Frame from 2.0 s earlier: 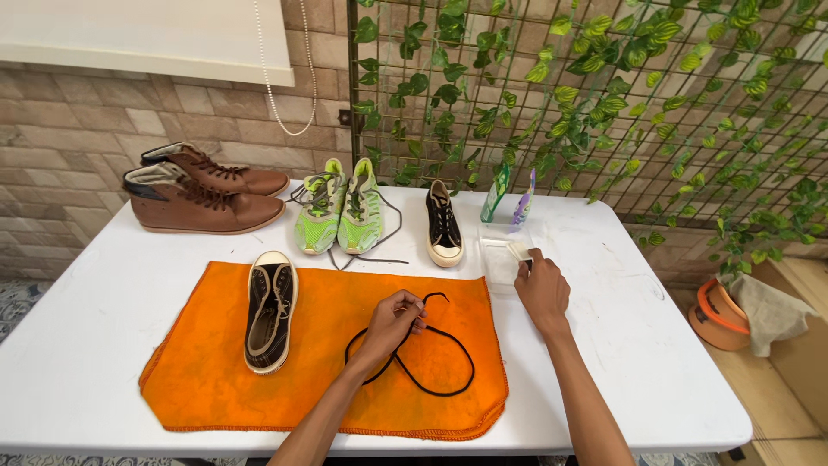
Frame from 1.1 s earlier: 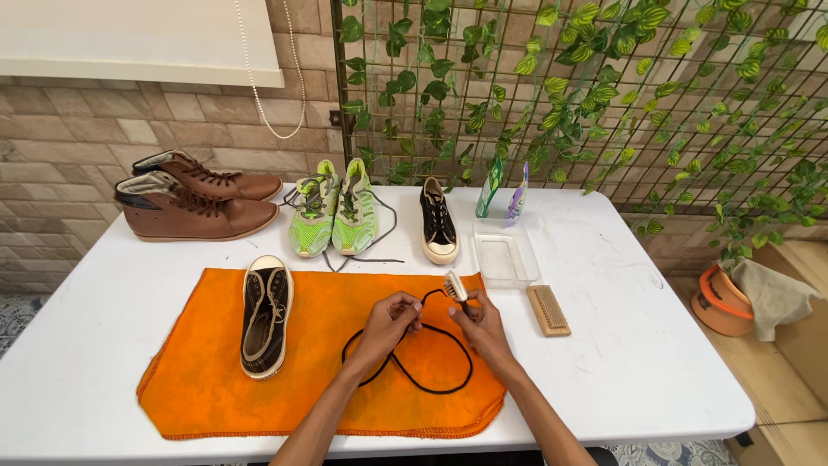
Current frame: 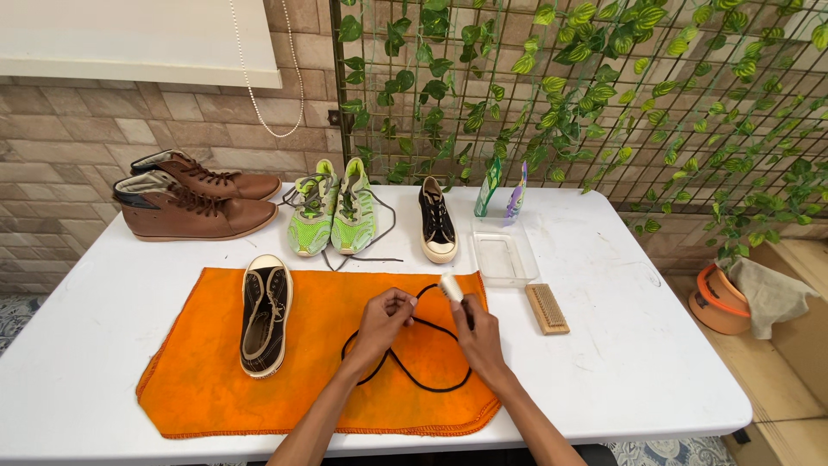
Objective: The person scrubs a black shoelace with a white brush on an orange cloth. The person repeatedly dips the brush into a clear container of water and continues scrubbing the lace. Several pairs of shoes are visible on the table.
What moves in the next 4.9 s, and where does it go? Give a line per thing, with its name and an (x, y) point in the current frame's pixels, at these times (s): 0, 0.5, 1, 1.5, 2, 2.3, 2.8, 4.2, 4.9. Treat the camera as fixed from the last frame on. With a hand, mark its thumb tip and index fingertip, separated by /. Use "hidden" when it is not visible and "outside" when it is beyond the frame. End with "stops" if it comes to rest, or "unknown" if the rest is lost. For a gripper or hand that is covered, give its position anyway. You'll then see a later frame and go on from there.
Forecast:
right hand: (455, 300)/(452, 315) (454, 311)/(462, 320) (446, 316)/(453, 317) stops

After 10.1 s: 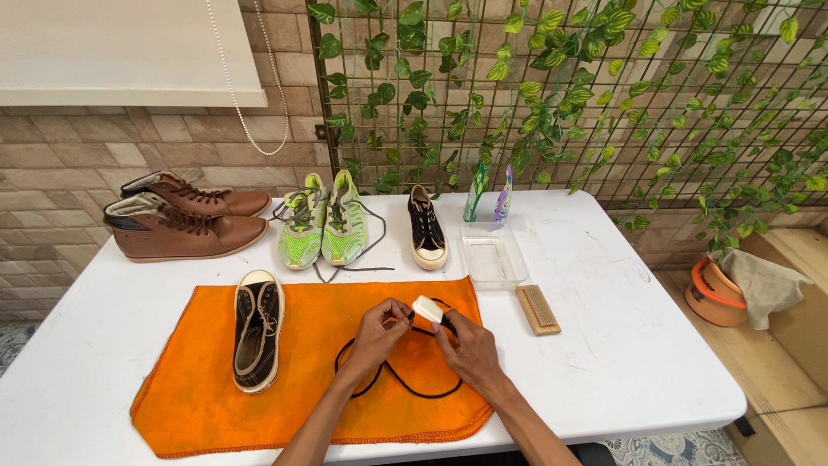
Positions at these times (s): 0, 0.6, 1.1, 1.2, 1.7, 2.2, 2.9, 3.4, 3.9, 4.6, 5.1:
white brush with black handle: (432, 312) (433, 309) (437, 307) (430, 313) (430, 310) (437, 307) (434, 308) (442, 304) stops

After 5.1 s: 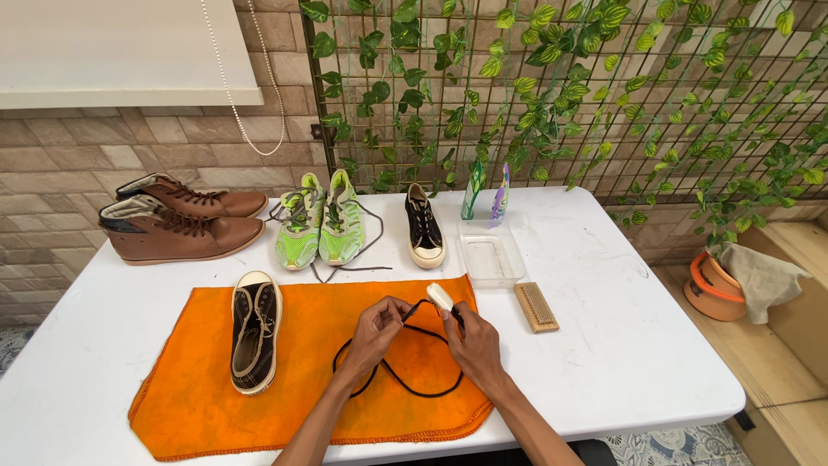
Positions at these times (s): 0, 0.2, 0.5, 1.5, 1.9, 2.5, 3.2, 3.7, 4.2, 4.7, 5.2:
white brush with black handle: (444, 300) (435, 305) (428, 313) (432, 306) (431, 307) (435, 306) (435, 304) (430, 310) (441, 303) (466, 296) (438, 308)
left hand: (400, 321)/(397, 326) (400, 320)/(398, 325) (399, 320)/(396, 324) (404, 319)/(400, 324) (403, 319)/(399, 325) (403, 319)/(399, 324) (405, 319)/(401, 324) (404, 318)/(401, 323) (414, 318)/(412, 324) (430, 335)/(430, 338) (407, 320)/(402, 323)

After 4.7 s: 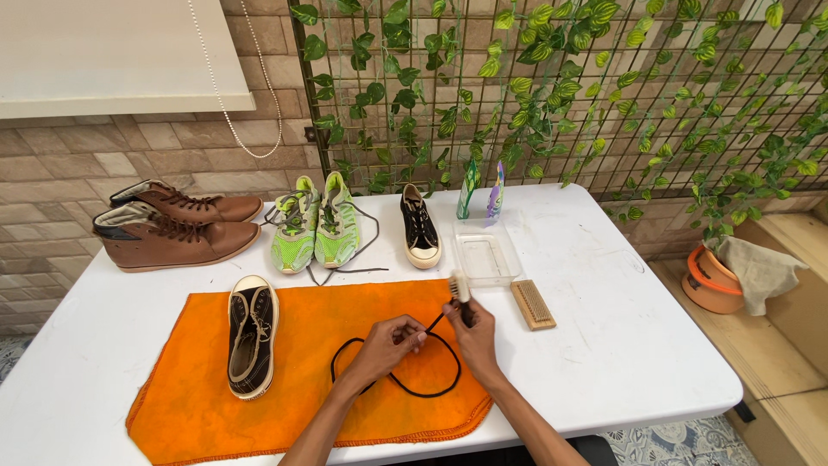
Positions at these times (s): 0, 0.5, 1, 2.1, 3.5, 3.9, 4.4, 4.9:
white brush with black handle: (462, 294) (434, 307) (431, 310) (433, 305) (426, 308) (426, 308) (431, 304) (432, 305)
left hand: (426, 334)/(427, 337) (403, 320)/(398, 323) stops
right hand: (441, 308)/(444, 312) (436, 318)/(438, 322) (431, 322)/(435, 321) (432, 318)/(438, 319) (427, 322)/(435, 326) (427, 321)/(435, 328) (432, 318)/(439, 325) (433, 319)/(438, 321)

